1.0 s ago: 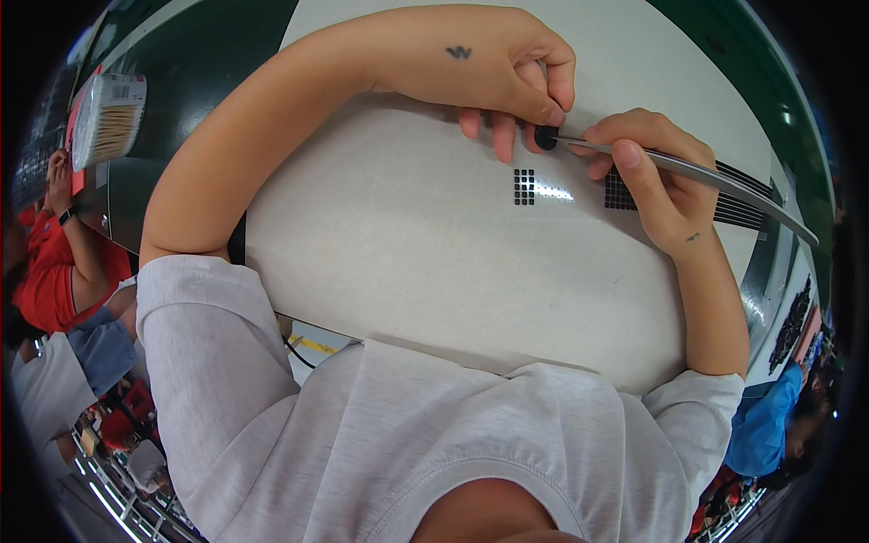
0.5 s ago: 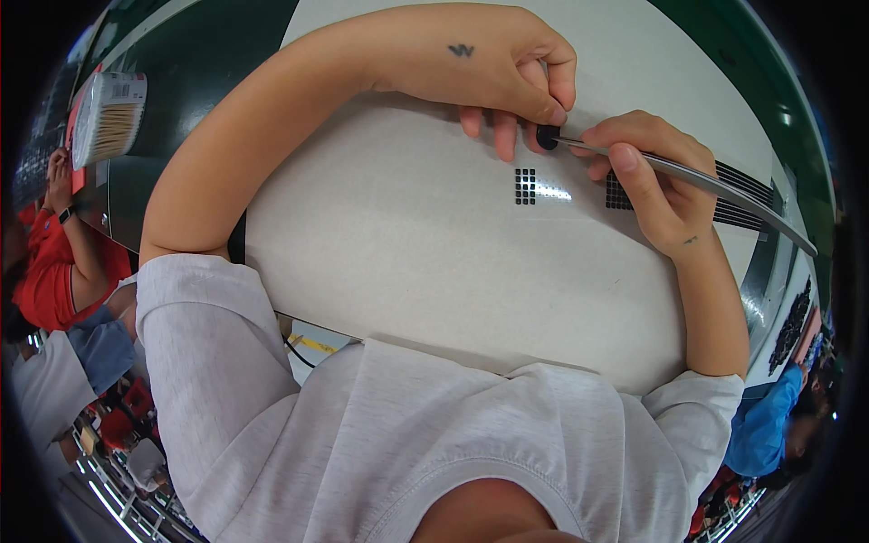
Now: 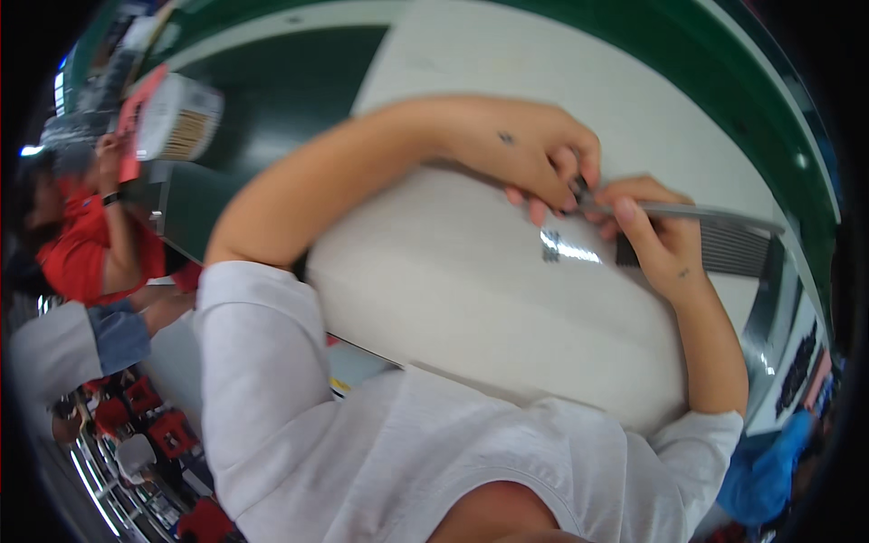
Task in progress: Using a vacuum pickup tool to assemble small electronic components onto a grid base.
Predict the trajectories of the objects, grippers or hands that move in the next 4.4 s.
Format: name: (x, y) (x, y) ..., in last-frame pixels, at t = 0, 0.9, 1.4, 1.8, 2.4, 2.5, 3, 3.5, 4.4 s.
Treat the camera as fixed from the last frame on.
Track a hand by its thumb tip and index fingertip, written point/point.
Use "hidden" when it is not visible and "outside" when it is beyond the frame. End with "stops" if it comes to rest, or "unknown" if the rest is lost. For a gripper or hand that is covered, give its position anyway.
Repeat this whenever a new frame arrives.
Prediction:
metal tweezers: (686, 212) (674, 184) (675, 190) (687, 201) (659, 212) (658, 216) (656, 210) (673, 224) (644, 153)
small black plastic component: (580, 194) outside outside outside hidden hidden hidden hidden hidden
small black plastic component: hidden (238, 15) (288, 27) (362, 55) (553, 188) (555, 188) (558, 192) (563, 198) (540, 172)
left hand: (570, 202)/(574, 197) outside (259, 7)/(244, 19) outside (562, 180)/(554, 175) (564, 180)/(556, 175) (574, 187)/(560, 179) (579, 189)/(565, 186) (537, 188)/(541, 162)
right hand: (620, 201)/(602, 202) (623, 175)/(607, 186) (622, 184)/(608, 194) (633, 186)/(619, 194) (597, 216)/(586, 214) (598, 218)/(587, 215) (608, 218)/(592, 218) (616, 213)/(600, 204) (595, 173)/(569, 180)

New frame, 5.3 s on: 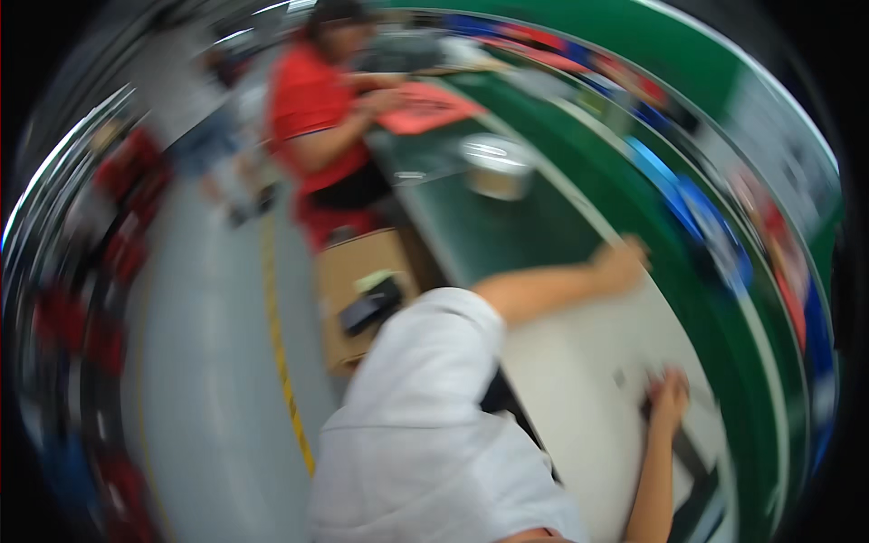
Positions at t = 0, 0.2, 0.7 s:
metal tweezers: (684, 377) (689, 379) (663, 368)
left hand: (642, 265)/(637, 260) (620, 281)/(616, 273) (626, 285)/(622, 280)

